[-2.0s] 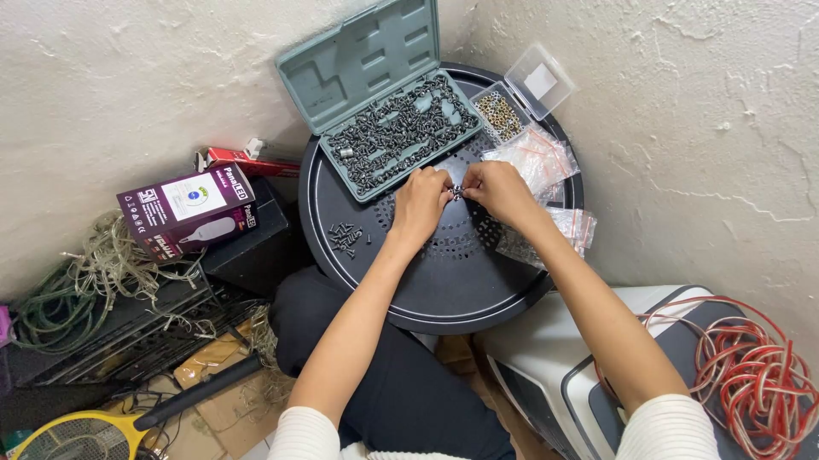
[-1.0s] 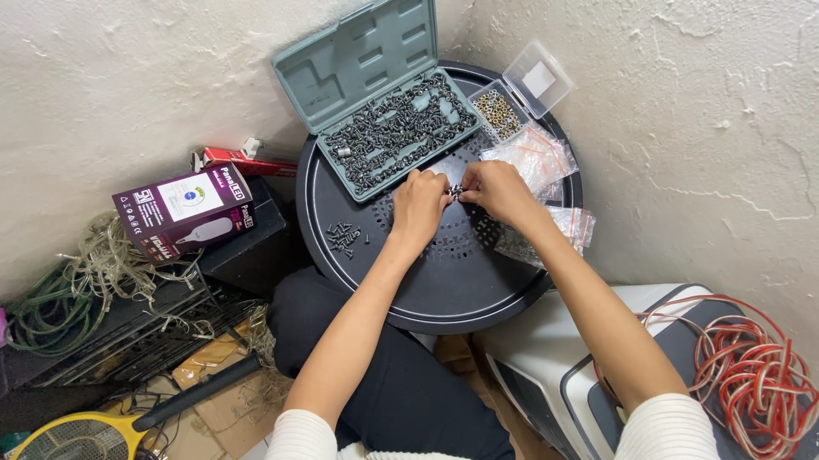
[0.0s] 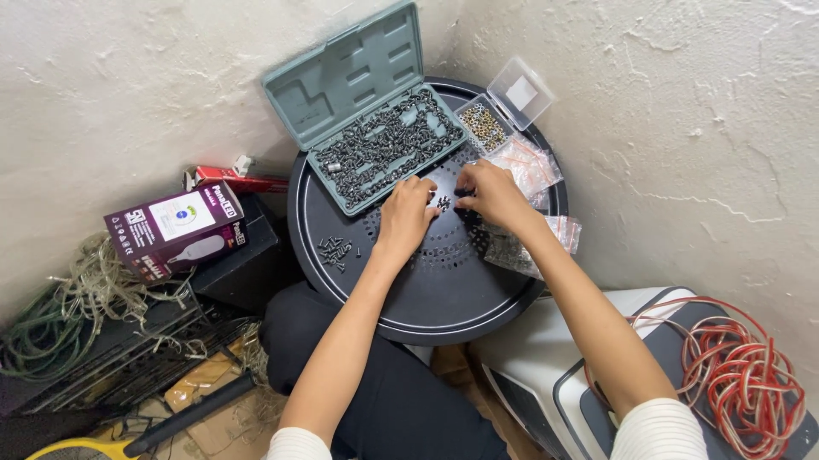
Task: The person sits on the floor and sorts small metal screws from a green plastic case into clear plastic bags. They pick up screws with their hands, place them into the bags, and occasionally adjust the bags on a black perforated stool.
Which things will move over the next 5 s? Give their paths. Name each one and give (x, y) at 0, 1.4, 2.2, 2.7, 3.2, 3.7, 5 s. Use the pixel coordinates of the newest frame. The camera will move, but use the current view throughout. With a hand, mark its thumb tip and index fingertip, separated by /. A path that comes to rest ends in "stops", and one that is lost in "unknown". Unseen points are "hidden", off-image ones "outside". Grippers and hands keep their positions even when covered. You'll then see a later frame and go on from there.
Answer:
right hand: (462, 207)/(462, 189) (453, 210)/(448, 194) (453, 208)/(453, 200) (455, 212)/(454, 201) (449, 217)/(451, 198) (453, 210)/(453, 204) (446, 215)/(450, 199)

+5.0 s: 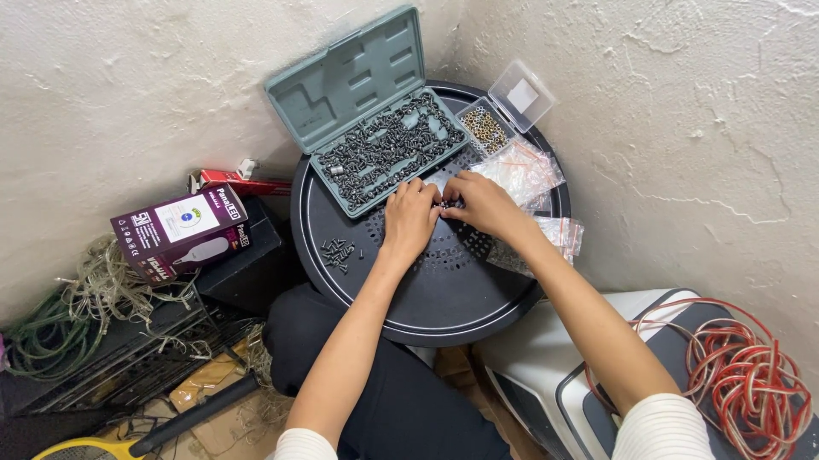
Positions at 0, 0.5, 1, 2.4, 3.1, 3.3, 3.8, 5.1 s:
small bunch of black screws: (443, 204) (442, 204) (435, 204) hidden hidden hidden (425, 209) (429, 209)
left hand: (438, 211)/(435, 203) (438, 213)/(433, 202) (434, 213)/(430, 203) (372, 239)/(369, 230) (396, 218)/(394, 216) (419, 211)/(416, 212) (423, 211)/(420, 209) (425, 215)/(419, 202)
right hand: (446, 217)/(450, 202) (452, 211)/(453, 199) (443, 212)/(444, 203) (440, 197)/(436, 190) (451, 190)/(449, 183) (465, 196)/(456, 190) (457, 221)/(449, 194) (443, 206)/(445, 206)

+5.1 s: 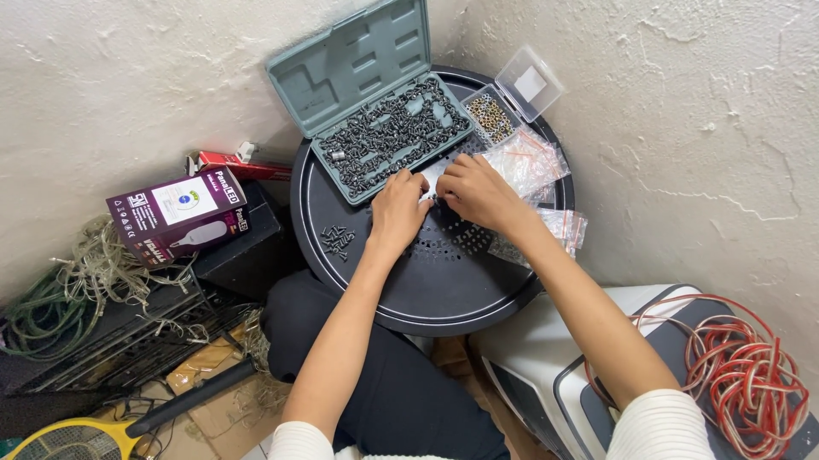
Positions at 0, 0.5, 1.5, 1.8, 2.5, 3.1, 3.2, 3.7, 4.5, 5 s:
small bunch of black screws: (433, 199) (430, 201) (432, 199) (433, 198) (435, 195) (440, 194) (440, 194) (440, 195) (450, 194) (450, 195)
left hand: (428, 205)/(423, 192) (427, 205)/(424, 193) (427, 205)/(424, 192) (428, 208)/(424, 192) (435, 208)/(433, 188) (439, 204)/(435, 200) (438, 204)/(436, 201) (439, 206)/(433, 197) (438, 203)/(439, 176) (445, 204)/(443, 188)
right hand: (447, 196)/(449, 196) (442, 205)/(447, 202) (444, 198)/(447, 194) (446, 183)/(450, 176) (446, 185)/(446, 183) (452, 187)/(449, 183) (453, 189)/(449, 185) (452, 198)/(446, 183) (466, 211)/(464, 183) (463, 206)/(467, 197)

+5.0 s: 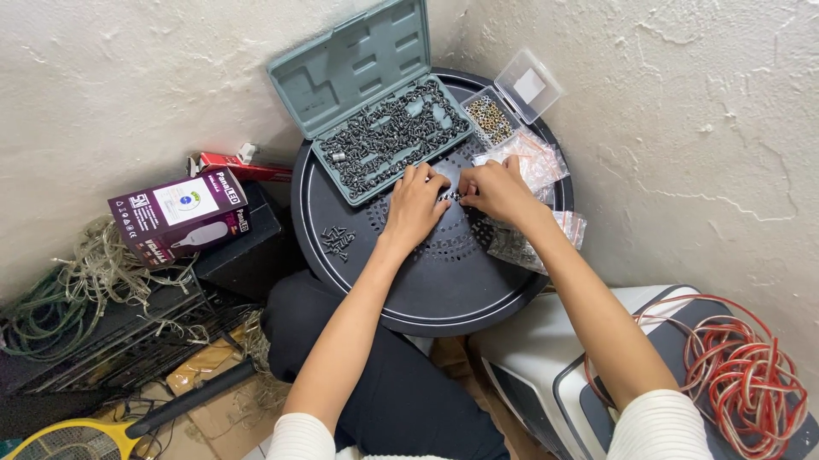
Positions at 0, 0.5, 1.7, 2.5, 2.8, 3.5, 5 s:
small bunch of black screws: (450, 194) (441, 195) hidden hidden (410, 197) (440, 195) (431, 204)
left hand: (446, 204)/(444, 188) (437, 209)/(436, 191) (341, 169)/(343, 167) (361, 172)/(363, 171) (403, 187)/(406, 186) (439, 196)/(443, 189) (426, 207)/(423, 204)
right hand: (464, 205)/(467, 197) (456, 203)/(457, 191) (365, 238)/(363, 221) (371, 230)/(375, 225) (417, 210)/(417, 206) (448, 199)/(446, 190) (440, 204)/(439, 203)

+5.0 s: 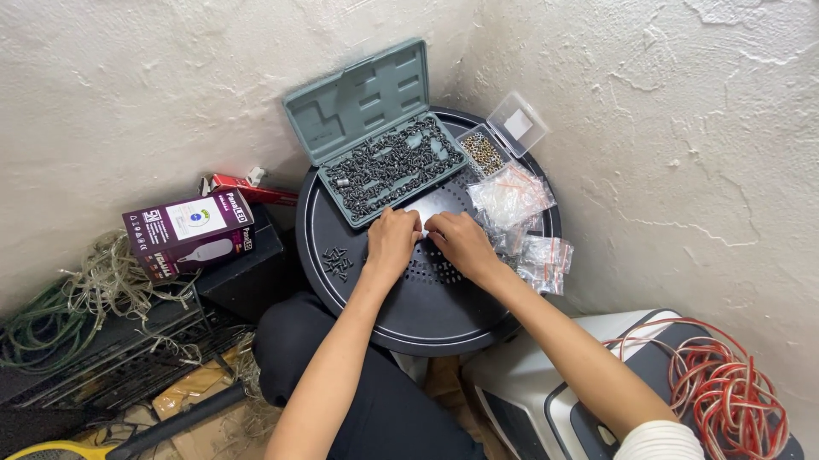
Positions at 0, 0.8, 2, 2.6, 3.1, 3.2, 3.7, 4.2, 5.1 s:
right hand: (432, 234)/(431, 233) (433, 235)/(433, 232) (434, 235)/(432, 231) (435, 233)/(432, 231) (433, 231)/(431, 229) (432, 232)/(432, 230) (432, 232)/(432, 230) (432, 230)/(430, 228) (453, 212)/(448, 204)

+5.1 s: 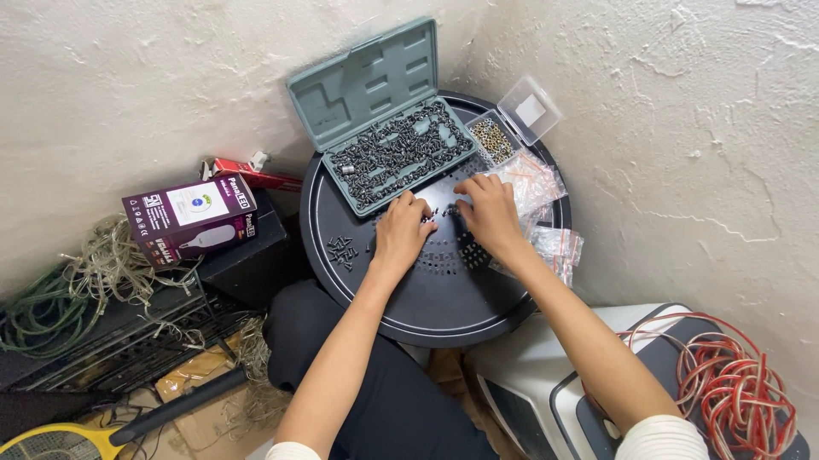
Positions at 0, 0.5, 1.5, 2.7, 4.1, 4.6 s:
small bunch of black screws: (429, 217) (425, 217) (470, 224) (472, 218) (466, 225) (464, 221)
left hand: (434, 227)/(425, 219) (428, 222)/(422, 217) (466, 235)/(463, 219) (466, 222)/(465, 222) (429, 206)/(426, 203) (419, 203)/(418, 203)
right hand: (461, 202)/(456, 193) (480, 209)/(468, 195) (478, 221)/(478, 213) (477, 220)/(474, 216) (467, 233)/(476, 229) (468, 228)/(472, 220)

